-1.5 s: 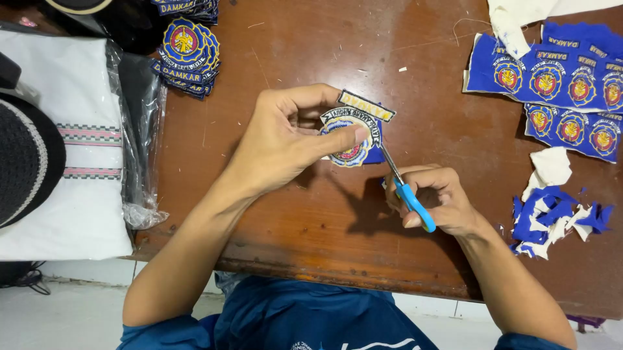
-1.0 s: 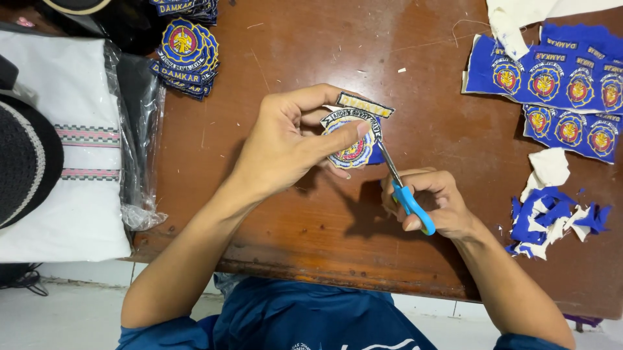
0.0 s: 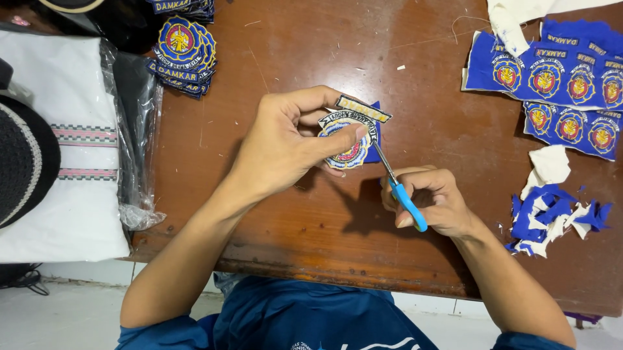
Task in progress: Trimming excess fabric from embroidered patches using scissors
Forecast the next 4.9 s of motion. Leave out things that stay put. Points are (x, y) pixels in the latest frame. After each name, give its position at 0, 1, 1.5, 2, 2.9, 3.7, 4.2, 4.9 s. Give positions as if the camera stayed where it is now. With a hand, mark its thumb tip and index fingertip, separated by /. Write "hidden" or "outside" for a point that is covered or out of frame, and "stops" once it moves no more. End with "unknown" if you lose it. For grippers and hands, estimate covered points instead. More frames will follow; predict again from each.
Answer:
embroidered DAMKAR patch: (350, 134) (348, 132) (354, 131) (358, 134) (361, 133) stops
left hand: (363, 133)/(364, 121) (361, 129)/(358, 122) (365, 135)/(355, 104) (369, 128)/(354, 112) stops
right hand: (397, 225)/(409, 217) (398, 226)/(409, 219) (391, 220)/(399, 214) (380, 214)/(396, 208) (378, 209)/(402, 204) (384, 209)/(400, 207) stops

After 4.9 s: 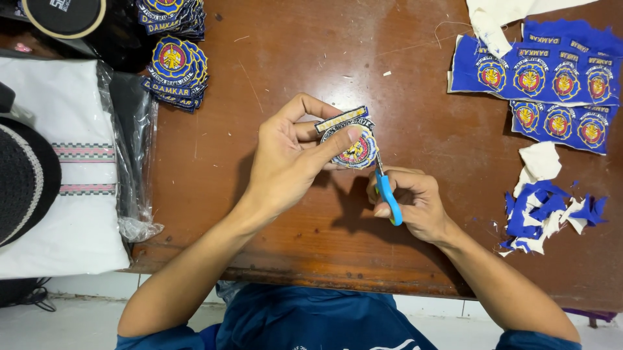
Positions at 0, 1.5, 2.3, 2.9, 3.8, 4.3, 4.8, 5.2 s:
embroidered DAMKAR patch: (349, 138) (348, 137) (337, 128) (338, 129) (337, 128) (337, 123) (338, 117) (350, 107)
blue-handled scissors: (383, 179) (382, 178) (381, 184) (379, 182) (380, 182) (380, 173) (390, 165) (408, 151)
left hand: (356, 133)/(340, 122) (356, 133)/(341, 120) (348, 126)/(339, 110) (352, 129)/(346, 111) (349, 123)/(340, 113) (346, 122)/(337, 110) (347, 126)/(341, 102) (319, 144)/(349, 119)
right hand: (374, 211)/(388, 209) (371, 210)/(390, 210) (377, 222)/(401, 214) (375, 219)/(399, 212) (376, 219)/(398, 215) (373, 206)/(394, 207) (376, 181)/(395, 175) (384, 177)/(389, 169)

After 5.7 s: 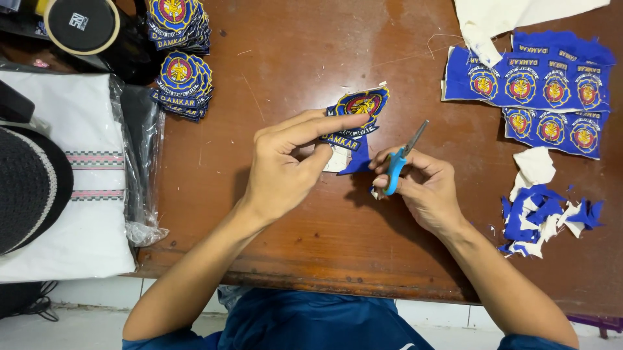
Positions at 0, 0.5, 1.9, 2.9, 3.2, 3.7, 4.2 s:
embroidered DAMKAR patch: (354, 117) (357, 122) (355, 141) (370, 168) (379, 162) (351, 147) (353, 148)
blue-handled scissors: (401, 159) (393, 171) (401, 158) (415, 149) (424, 147) (405, 163) (386, 186)
left hand: (321, 147)/(359, 122) (357, 143)/(359, 124) (356, 144)/(356, 112) (376, 171)/(378, 143) (373, 169)/(370, 148) (353, 144)/(351, 129) (360, 147)/(358, 128)
right hand: (375, 183)/(379, 170) (385, 204)/(388, 198) (381, 183)/(385, 181) (392, 169)/(417, 181) (398, 167)/(422, 178) (390, 191)/(389, 186) (378, 221)/(365, 196)

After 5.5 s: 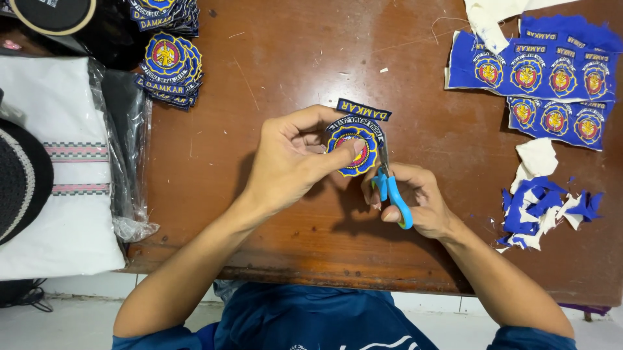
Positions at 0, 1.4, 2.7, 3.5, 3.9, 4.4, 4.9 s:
embroidered DAMKAR patch: (356, 139) (352, 138) (349, 134) (351, 140) (350, 147) (356, 157) (357, 158)
left hand: (363, 145)/(359, 121) (359, 150)/(359, 126) (361, 145)/(355, 124) (363, 151)/(357, 128) (364, 152)/(348, 123) (366, 158)/(348, 135) (370, 159)/(351, 136)
right hand: (382, 219)/(372, 196) (379, 217)/(387, 208) (378, 215)/(390, 209) (379, 218)/(390, 210) (387, 224)/(386, 209) (383, 219)/(377, 204) (380, 215)/(385, 206)

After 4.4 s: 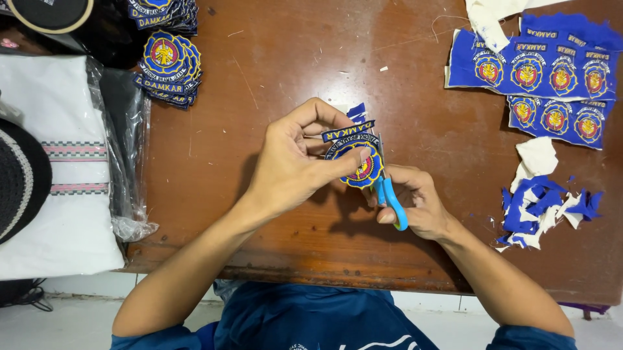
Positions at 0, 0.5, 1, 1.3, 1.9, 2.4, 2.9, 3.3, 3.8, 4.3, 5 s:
embroidered DAMKAR patch: (355, 156) (357, 157) (352, 148) (352, 146) (371, 170) (368, 172) (367, 172) (366, 173) (366, 175) (360, 163) (346, 112)
blue-handled scissors: (386, 181) (387, 180) (388, 181) (396, 170) (424, 144) (418, 144) (417, 144) (416, 145) (415, 152) (421, 140) (396, 174)
left hand: (366, 156)/(348, 134) (369, 157)/(351, 135) (364, 148)/(357, 117) (362, 145)/(353, 115) (381, 169)/(379, 152) (376, 168)/(378, 147) (374, 168)/(377, 146) (380, 167)/(380, 146) (382, 167)/(383, 149) (373, 157)/(374, 139) (337, 133)/(361, 125)
right hand: (382, 218)/(376, 203) (379, 214)/(385, 205) (388, 216)/(384, 206) (389, 204)/(381, 193) (398, 166)/(425, 175) (389, 163)/(416, 170) (389, 162)/(417, 169) (390, 163)/(419, 172) (389, 170)/(421, 177) (394, 160)/(422, 171) (397, 207)/(389, 205)

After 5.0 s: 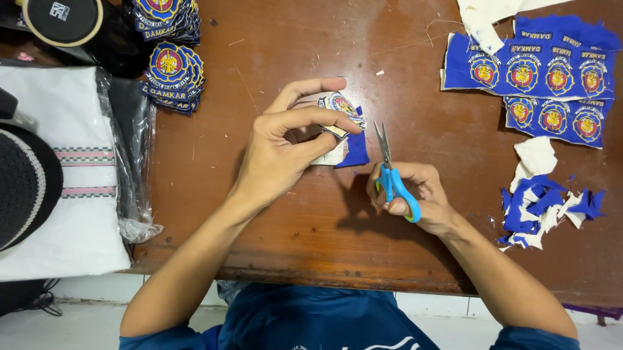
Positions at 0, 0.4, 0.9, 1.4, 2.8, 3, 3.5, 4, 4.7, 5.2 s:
blue-handled scissors: (390, 174) (383, 177) (374, 180) stops
left hand: (332, 135)/(354, 127) (322, 143)/(346, 139) (328, 135)/(345, 125) (339, 137)/(347, 126) (340, 136)/(342, 119) stops
right hand: (391, 206)/(385, 205) (373, 213)/(403, 201) (370, 218)/(396, 205) (369, 214)/(394, 204) (368, 212)/(394, 207) (370, 214)/(391, 208) (376, 218)/(387, 211) (377, 216)/(391, 209) (373, 216)/(390, 210) (373, 218)/(384, 210)

